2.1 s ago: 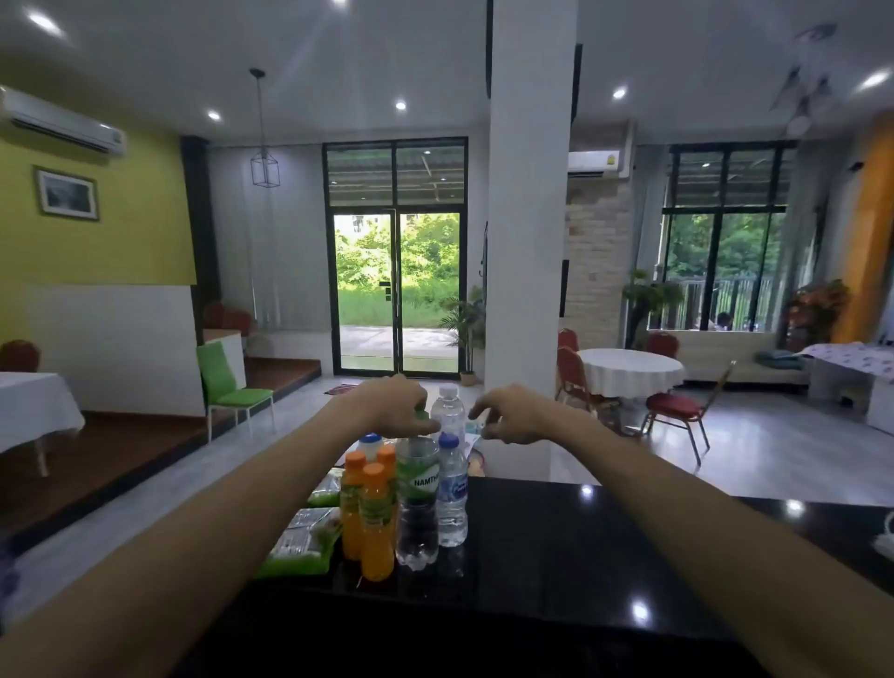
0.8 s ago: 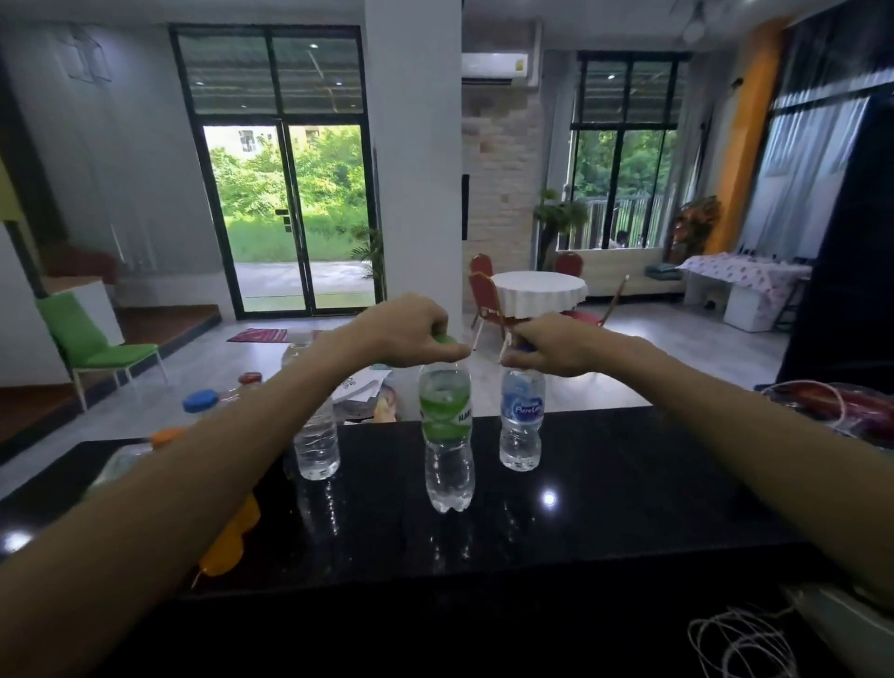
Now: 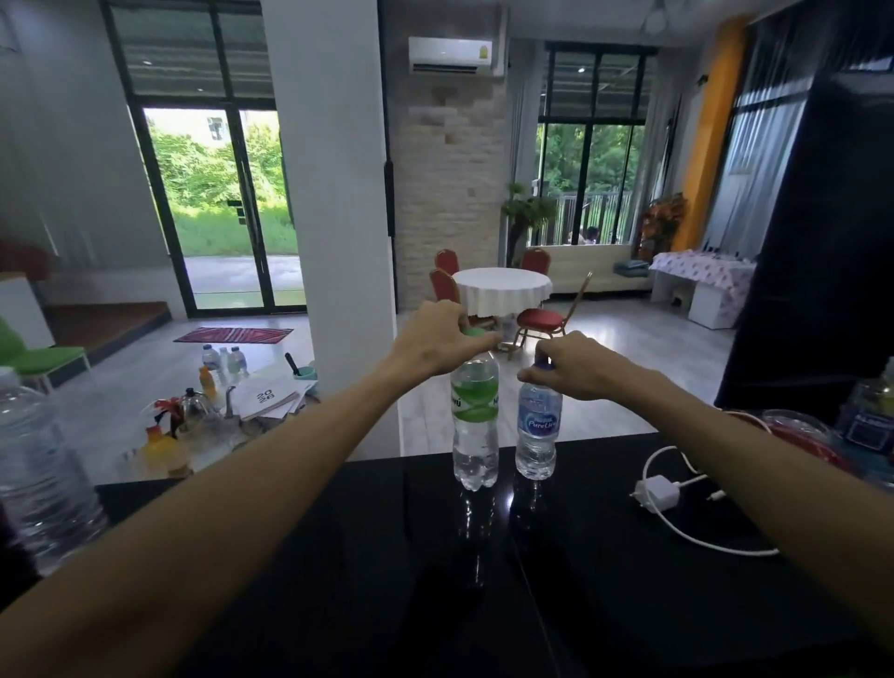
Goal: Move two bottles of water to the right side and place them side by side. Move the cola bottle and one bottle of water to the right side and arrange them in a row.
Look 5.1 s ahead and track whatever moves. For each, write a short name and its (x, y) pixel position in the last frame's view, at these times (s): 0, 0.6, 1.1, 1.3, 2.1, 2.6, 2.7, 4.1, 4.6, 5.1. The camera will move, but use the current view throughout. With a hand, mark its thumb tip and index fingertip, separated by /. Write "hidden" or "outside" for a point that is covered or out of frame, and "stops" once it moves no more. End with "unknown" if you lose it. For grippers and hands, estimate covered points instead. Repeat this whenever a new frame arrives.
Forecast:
green-capped water bottle: (475, 412) (494, 399) (495, 397) (503, 393) (505, 390) (505, 393) (505, 393) (501, 402) stops
left hand: (502, 334)/(462, 343) (522, 388)/(493, 349) (495, 485)/(484, 435) (507, 477)/(489, 428) (518, 467)/(491, 432) (519, 470)/(492, 436) (519, 470)/(492, 437) (402, 526)/(385, 479) outside outside
right hand: (520, 372)/(547, 374) (517, 455)/(536, 415) (532, 461)/(546, 431) (534, 453)/(546, 424) (531, 459)/(546, 426) (531, 460)/(546, 430) (530, 462)/(547, 432) (508, 485)/(539, 469) (144, 446)/(171, 420) outside

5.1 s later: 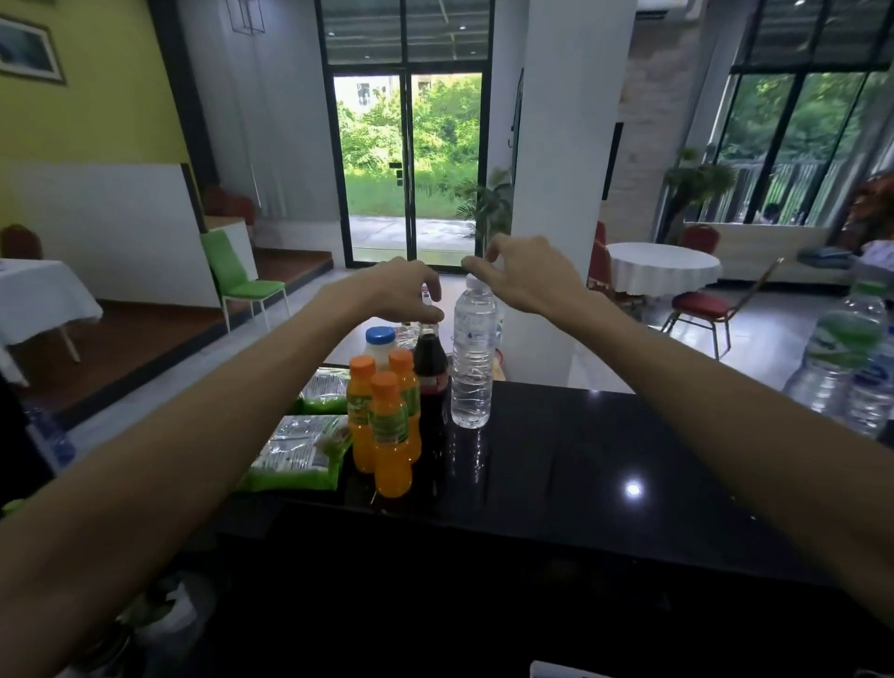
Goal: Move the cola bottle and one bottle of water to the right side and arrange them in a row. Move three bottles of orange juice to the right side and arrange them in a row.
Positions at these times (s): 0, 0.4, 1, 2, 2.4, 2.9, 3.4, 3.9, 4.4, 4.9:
tall white-capped water bottle: (474, 350) (473, 353) (653, 351) (787, 355) (781, 355) (783, 356) (782, 353) (787, 353) (777, 352) (777, 352)
glass cola bottle: (430, 366) (431, 367) (535, 381) (726, 370) (735, 367) (730, 367) (708, 366) (714, 365) (721, 367) (721, 367)
left hand: (442, 315)/(436, 300) (439, 329)/(436, 321) (568, 317)/(521, 314) (758, 309)/(722, 311) (761, 308)/(729, 309) (769, 317)/(722, 320) (716, 423)/(691, 384) (730, 417)/(678, 374) (666, 351)/(628, 328) (486, 379)/(464, 364)
right hand: (464, 257)/(492, 265) (458, 282)/(486, 282) (656, 272)/(658, 270) (805, 293)/(796, 290) (798, 289)/(788, 274) (798, 294)/(786, 277) (802, 294)/(781, 269) (804, 307)/(787, 268) (763, 303)/(760, 263) (555, 368)/(552, 345)

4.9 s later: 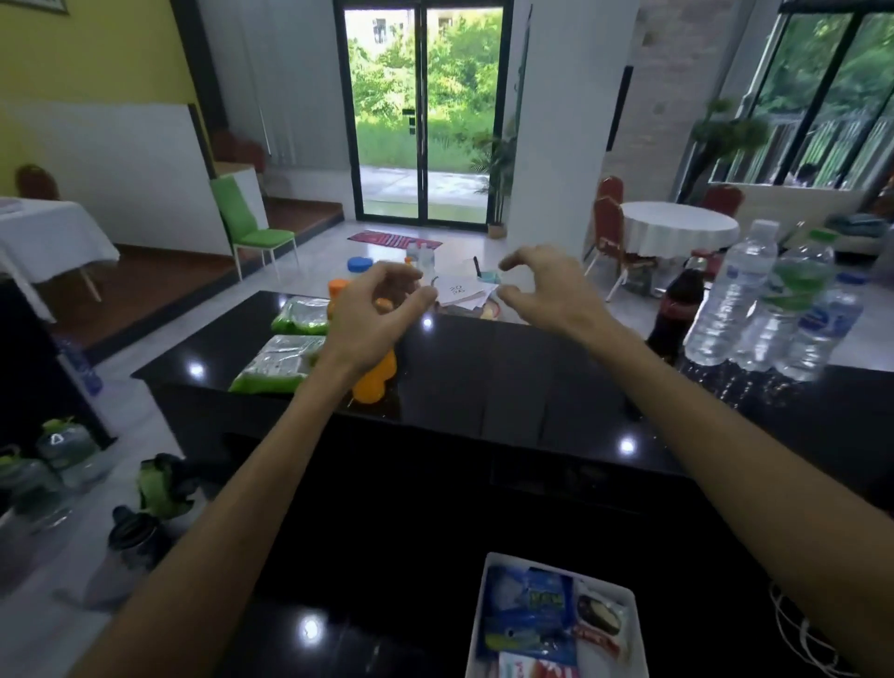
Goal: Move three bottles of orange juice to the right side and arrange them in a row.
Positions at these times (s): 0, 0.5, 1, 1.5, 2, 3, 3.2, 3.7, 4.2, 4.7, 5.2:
orange juice bottle: (369, 375) (369, 375) (378, 340) (493, 350) (518, 353) (515, 355) (521, 354) (523, 362) stops
orange juice bottle: (384, 356) (384, 356) (392, 307) (562, 350) (555, 355) (592, 353) (600, 349) (602, 364) (603, 351) (626, 314) (626, 309)
left hand: (432, 290)/(419, 280) (372, 362)/(340, 340) (387, 364)/(358, 348) (512, 385)/(481, 368) (531, 394)/(509, 369) (519, 390)/(505, 372) (526, 394)/(508, 368) (510, 398)/(513, 362) stops
right hand: (503, 291)/(505, 271) (378, 279)/(390, 266) (380, 291)/(390, 290) (574, 326)/(567, 308) (550, 373)/(558, 340) (574, 363)/(579, 361) (583, 364)/(585, 358) (582, 404)/(596, 370) (577, 381)/(604, 365) (606, 342)/(620, 340) (597, 378)/(617, 364)

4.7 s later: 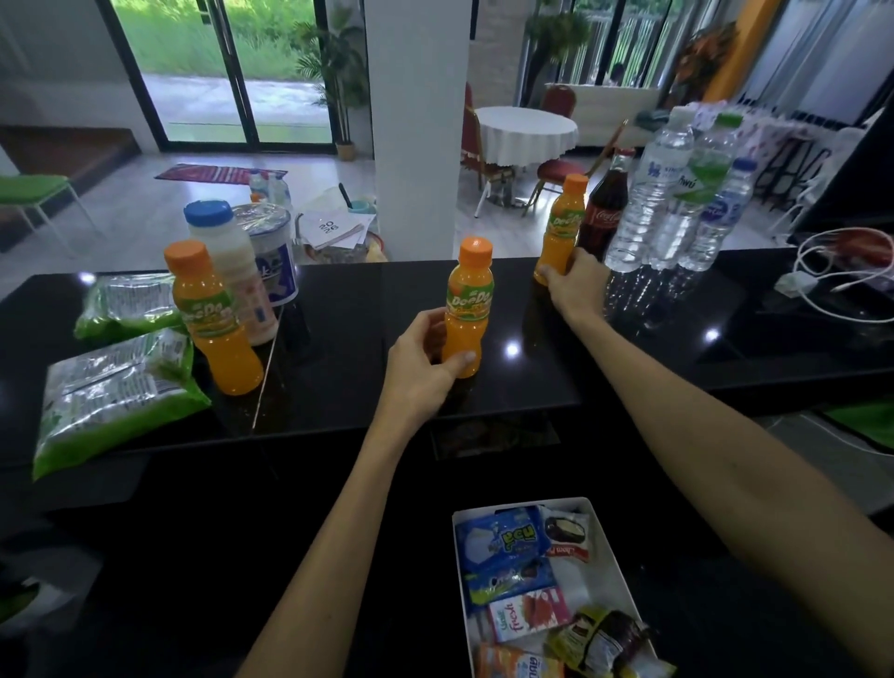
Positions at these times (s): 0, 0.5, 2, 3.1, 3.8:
orange juice bottle: (467, 308) (465, 308) (596, 249) (569, 241) (570, 240)
orange juice bottle: (562, 231) (563, 226) (564, 218) (563, 196) (563, 196)
left hand: (474, 354)/(456, 312) (467, 356)/(453, 315) (566, 267)/(551, 244) (558, 289)/(552, 265) (563, 286)/(552, 266)
right hand: (541, 266)/(553, 262) (545, 310)/(559, 289) (589, 294)/(595, 270) (570, 288)/(573, 267) (574, 287)/(575, 268)

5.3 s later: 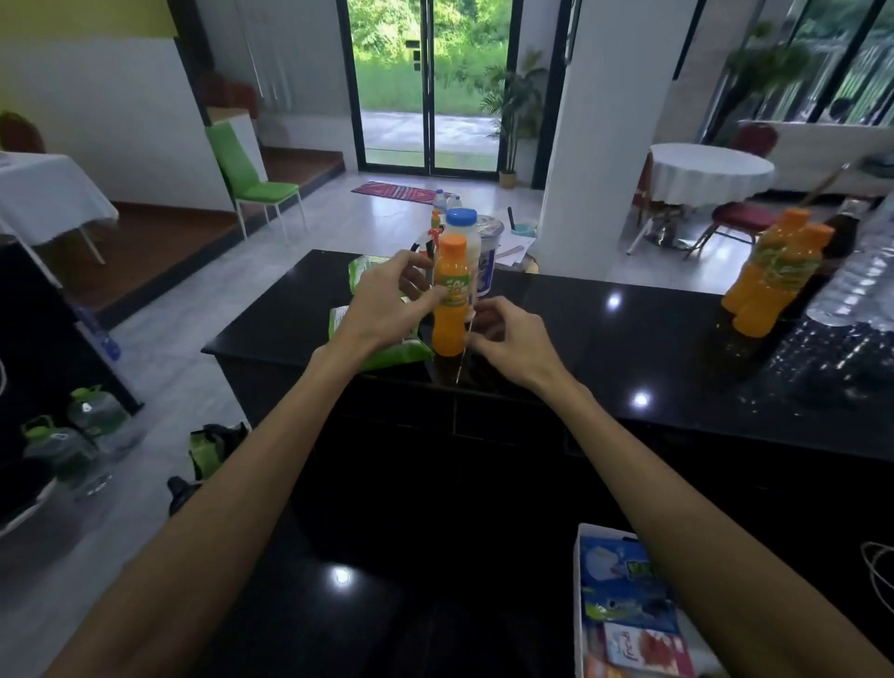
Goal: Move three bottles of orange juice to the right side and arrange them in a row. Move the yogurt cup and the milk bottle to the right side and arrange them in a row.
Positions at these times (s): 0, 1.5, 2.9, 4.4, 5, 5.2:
orange juice bottle: (450, 295) (824, 314) (800, 300) (808, 290) stops
blue-capped milk bottle: (465, 245) (465, 245) (465, 245) (465, 245) (477, 274) (496, 278)
left hand: (444, 290)/(431, 267) (800, 342)/(788, 335) (771, 354)/(752, 333) (462, 224)/(420, 189) (482, 253)/(463, 236) (446, 203)/(433, 195)
right hand: (463, 335)/(471, 309) (800, 351)/(805, 342) (785, 358)/(790, 344) (521, 207)/(528, 185) (478, 235)/(465, 221) (506, 238)/(482, 239)

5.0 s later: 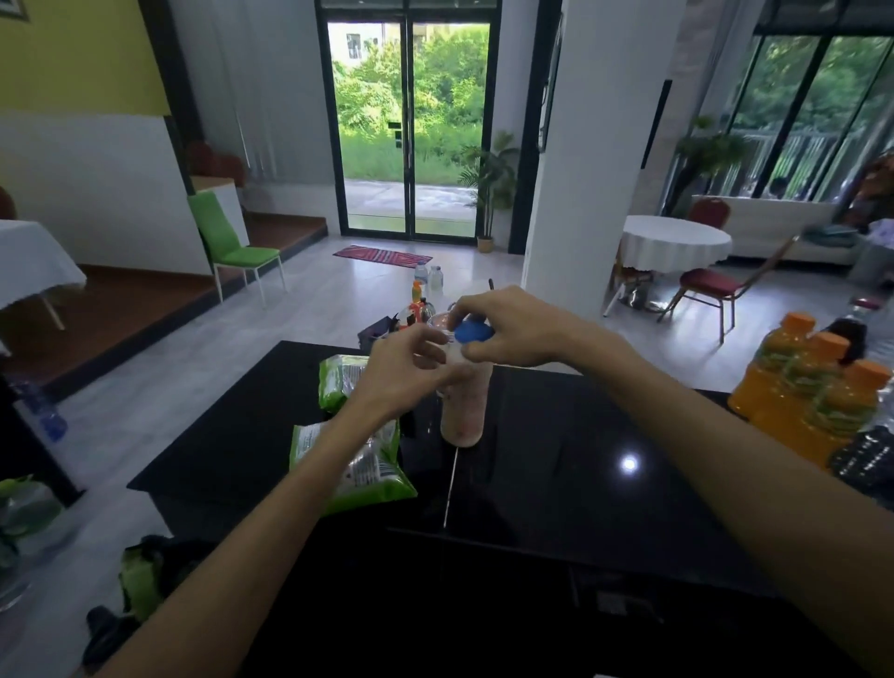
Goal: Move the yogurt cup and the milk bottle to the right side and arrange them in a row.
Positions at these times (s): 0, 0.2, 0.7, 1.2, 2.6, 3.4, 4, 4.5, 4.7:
blue-capped milk bottle: (465, 387) (488, 397) (511, 388) (688, 325) (720, 357) (724, 357) (734, 357) (756, 397) (756, 397)
foil-lidded yogurt cup: (462, 357) (462, 357) (461, 358) (470, 361) (672, 361) (680, 365) (669, 368) stops
left hand: (472, 370)/(449, 346) (429, 312)/(415, 301) (470, 343)/(469, 297) (497, 349)/(496, 291) (712, 351)/(658, 327) (726, 350)/(666, 331) (664, 295)/(603, 279) (447, 329)/(424, 320) (399, 416)/(373, 391)
right hand: (466, 349)/(451, 331) (499, 355)/(471, 359) (496, 343)/(510, 332) (674, 280)/(694, 273) (726, 316)/(724, 303) (726, 317)/(721, 301) (738, 305)/(745, 302) (615, 301)/(622, 301) (533, 376)/(536, 374)

